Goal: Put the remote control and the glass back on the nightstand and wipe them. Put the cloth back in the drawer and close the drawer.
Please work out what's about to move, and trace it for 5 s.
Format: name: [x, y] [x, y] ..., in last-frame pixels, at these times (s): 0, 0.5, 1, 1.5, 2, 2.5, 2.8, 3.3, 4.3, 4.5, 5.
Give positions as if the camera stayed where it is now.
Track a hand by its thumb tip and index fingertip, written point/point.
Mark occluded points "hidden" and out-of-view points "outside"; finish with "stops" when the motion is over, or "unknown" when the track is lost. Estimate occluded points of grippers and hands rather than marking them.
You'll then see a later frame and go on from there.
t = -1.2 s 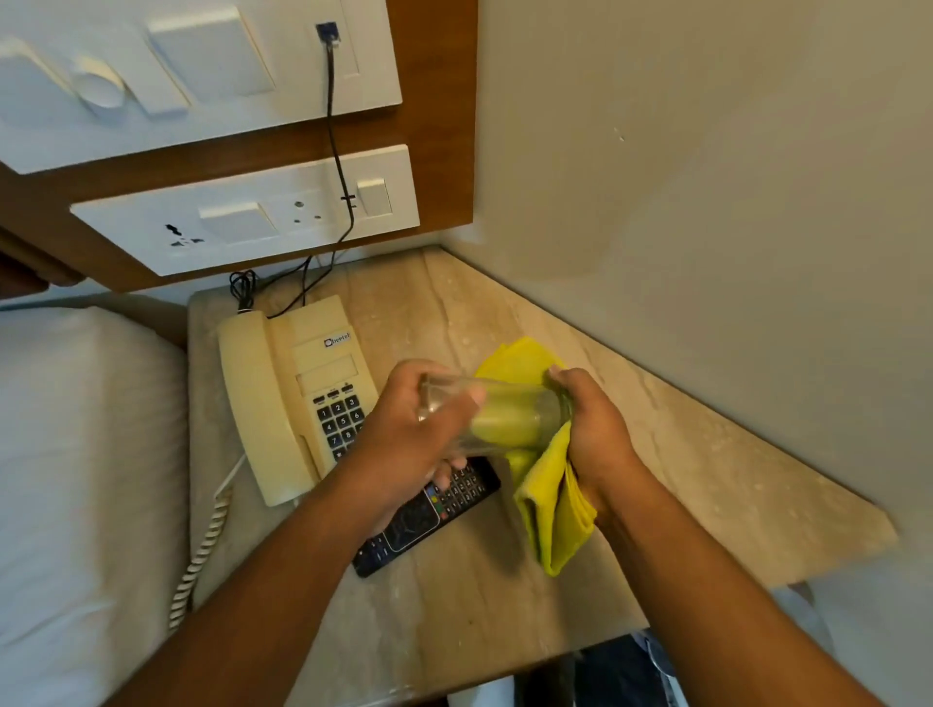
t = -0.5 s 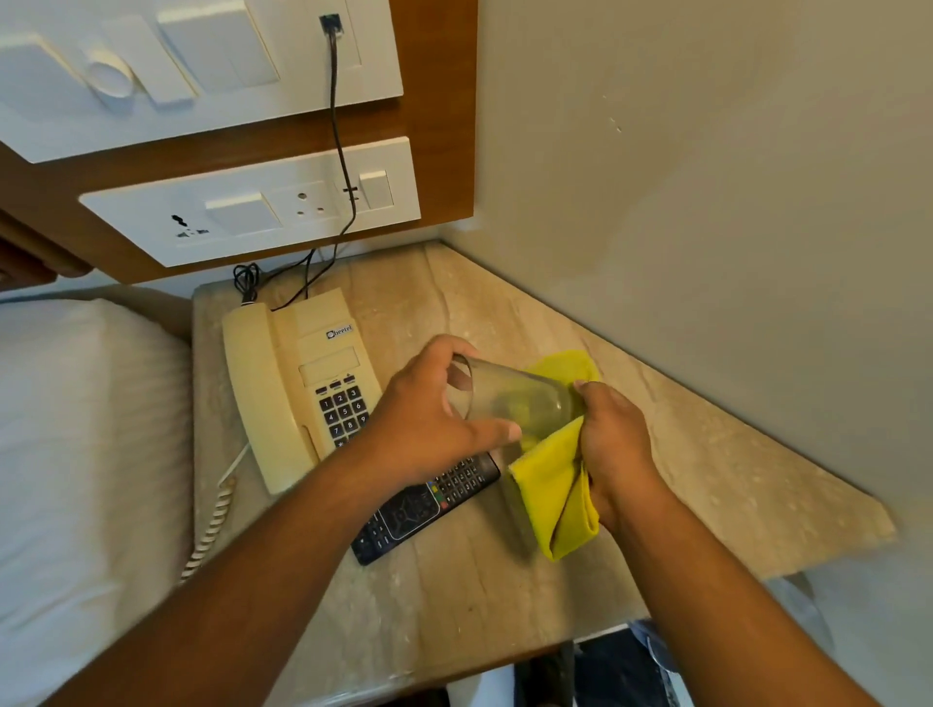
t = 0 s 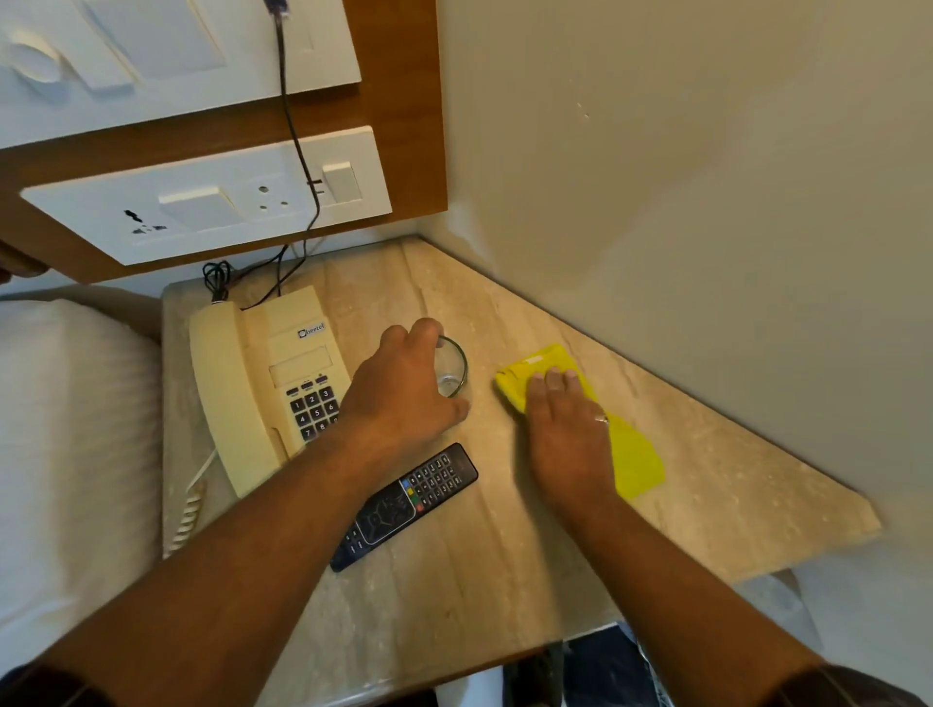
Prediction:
yellow cloth: [586, 420] [575, 419] [572, 426] [572, 426] [572, 426] [572, 426] [572, 426] [572, 426] [586, 439] [582, 455] outside
wooden drawer: hidden hidden [424, 706] [410, 684] [416, 660] [418, 688] [427, 694] outside outside stops
left hand: [472, 401]/[444, 336] [496, 415]/[413, 309] outside/[395, 697] outside/[365, 687] outside/[347, 703] outside outside outside [534, 392]/[529, 360] [528, 414]/[517, 385] outside
right hand: [547, 427]/[546, 394] [532, 431]/[561, 387] [484, 691]/[481, 652] outside/[425, 701] outside/[420, 694] outside outside outside [605, 473]/[633, 484] [610, 486]/[634, 492] outside/[592, 702]

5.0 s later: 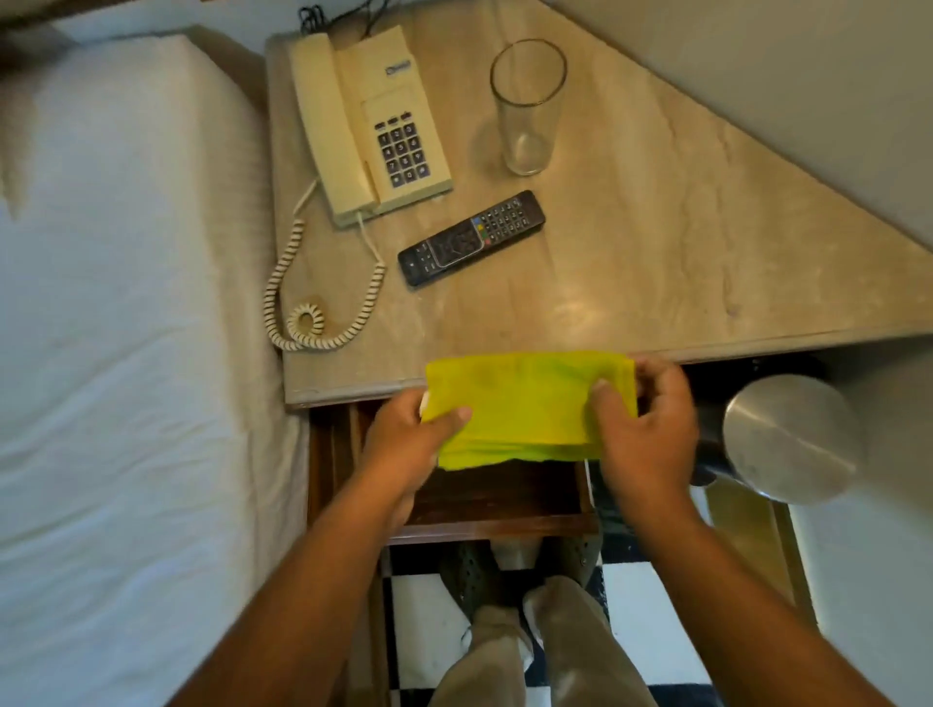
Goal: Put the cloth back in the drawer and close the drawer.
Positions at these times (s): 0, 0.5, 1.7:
yellow cloth: [528, 407] [462, 455] [459, 464]
wooden drawer: [481, 488] [481, 488] [470, 466]
left hand: [468, 406]/[464, 394] [422, 461]/[413, 447] [318, 481]/[376, 487]
right hand: [603, 379]/[619, 365] [503, 432]/[516, 407] [571, 458]/[546, 470]

